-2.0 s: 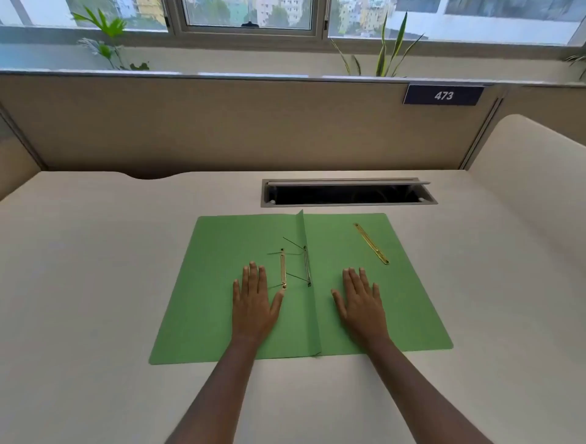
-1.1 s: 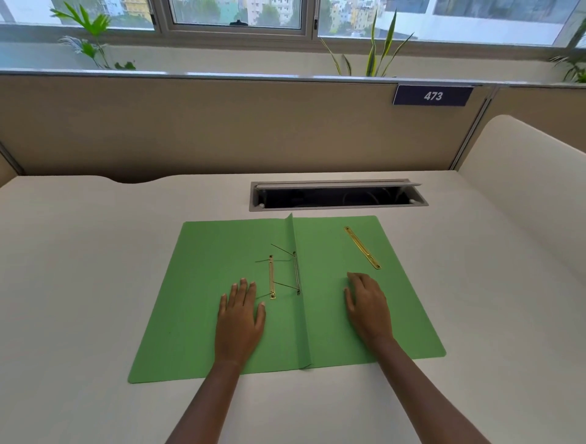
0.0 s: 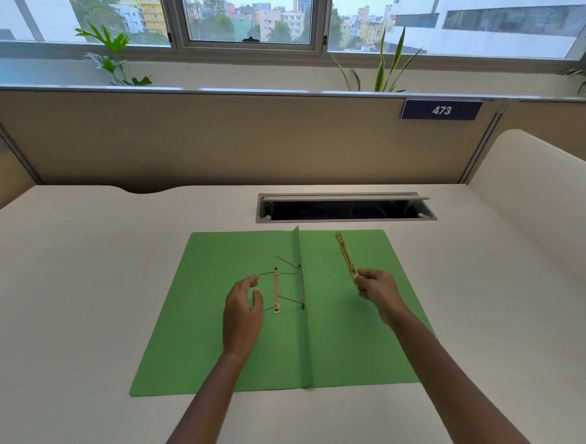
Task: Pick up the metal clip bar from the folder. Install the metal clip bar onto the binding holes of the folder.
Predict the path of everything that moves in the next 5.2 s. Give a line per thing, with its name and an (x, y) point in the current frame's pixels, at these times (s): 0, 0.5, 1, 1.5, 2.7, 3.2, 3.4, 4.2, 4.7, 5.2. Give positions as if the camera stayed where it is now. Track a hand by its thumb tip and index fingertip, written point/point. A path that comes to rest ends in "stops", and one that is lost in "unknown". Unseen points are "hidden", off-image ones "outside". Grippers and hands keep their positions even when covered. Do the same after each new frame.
gold metal clip bar: (347, 256) (283, 289) (305, 278) (297, 275) (294, 282) (294, 277) (294, 277) (299, 284) (306, 292) (309, 291)
left hand: (254, 288)/(256, 275) (275, 263)/(285, 268) (260, 258)/(266, 256) (281, 261)/(291, 260) (280, 265)/(287, 264) (286, 298)/(292, 295) (291, 294)/(295, 292) (284, 293)/(286, 282) (304, 302)/(309, 283) (297, 293)/(305, 280)
right hand: (355, 279)/(353, 274) (299, 307)/(295, 311) (306, 285)/(303, 285) (296, 280)/(295, 281) (291, 282)/(291, 284) (292, 281)/(293, 286) (291, 279)/(292, 285) (296, 287)/(299, 290) (312, 290)/(314, 293) (309, 265)/(305, 263)

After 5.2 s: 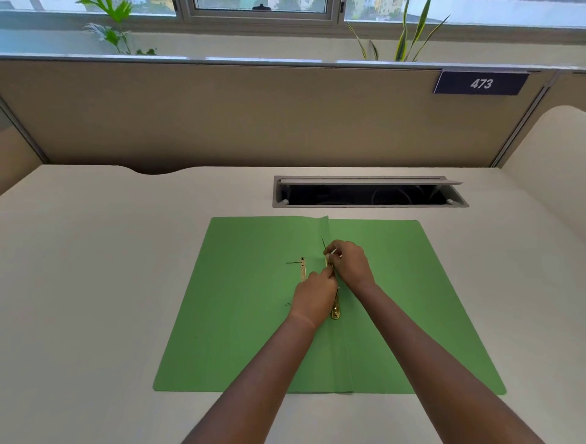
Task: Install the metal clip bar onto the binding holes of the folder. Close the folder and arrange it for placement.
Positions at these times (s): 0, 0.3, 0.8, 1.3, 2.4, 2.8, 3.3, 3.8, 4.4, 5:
left hand: (320, 284)/(328, 270) (320, 289)/(327, 276) (324, 287)/(329, 273) (323, 287)/(328, 274) (327, 292)/(331, 275) (330, 294)/(331, 273) (330, 293)/(330, 274) (323, 293)/(328, 277) (229, 300)/(197, 288) (195, 302)/(173, 307)
right hand: (332, 254)/(327, 252) (335, 256)/(337, 254) (333, 253)/(332, 252) (327, 253)/(326, 252) (337, 300)/(337, 300) (342, 330)/(342, 323) (337, 350)/(336, 342) (372, 342)/(373, 336) (383, 328)/(387, 301) (384, 327)/(389, 300)

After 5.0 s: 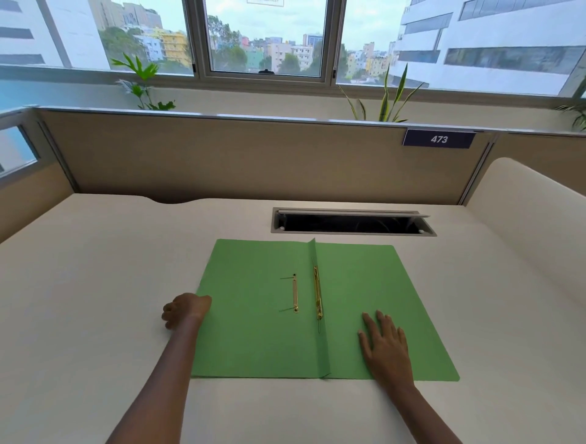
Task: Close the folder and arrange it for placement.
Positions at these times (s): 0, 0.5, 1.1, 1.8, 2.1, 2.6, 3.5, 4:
green paper folder: (314, 307) (316, 298) (380, 292) (376, 306) (378, 303) (354, 264) (243, 229) (231, 229)
left hand: (204, 306)/(184, 311) (234, 216)/(245, 218) (344, 309)/(328, 292) (330, 317)/(321, 315) (336, 316)/(337, 311) (300, 276)/(296, 271) (196, 260)/(197, 256) (187, 252)/(184, 250)
right hand: (361, 330)/(366, 307) (363, 308)/(368, 294) (425, 242)/(421, 239) (384, 329)/(399, 309) (388, 326)/(400, 308) (407, 308)/(400, 311) (279, 250)/(285, 247) (259, 246)/(270, 246)

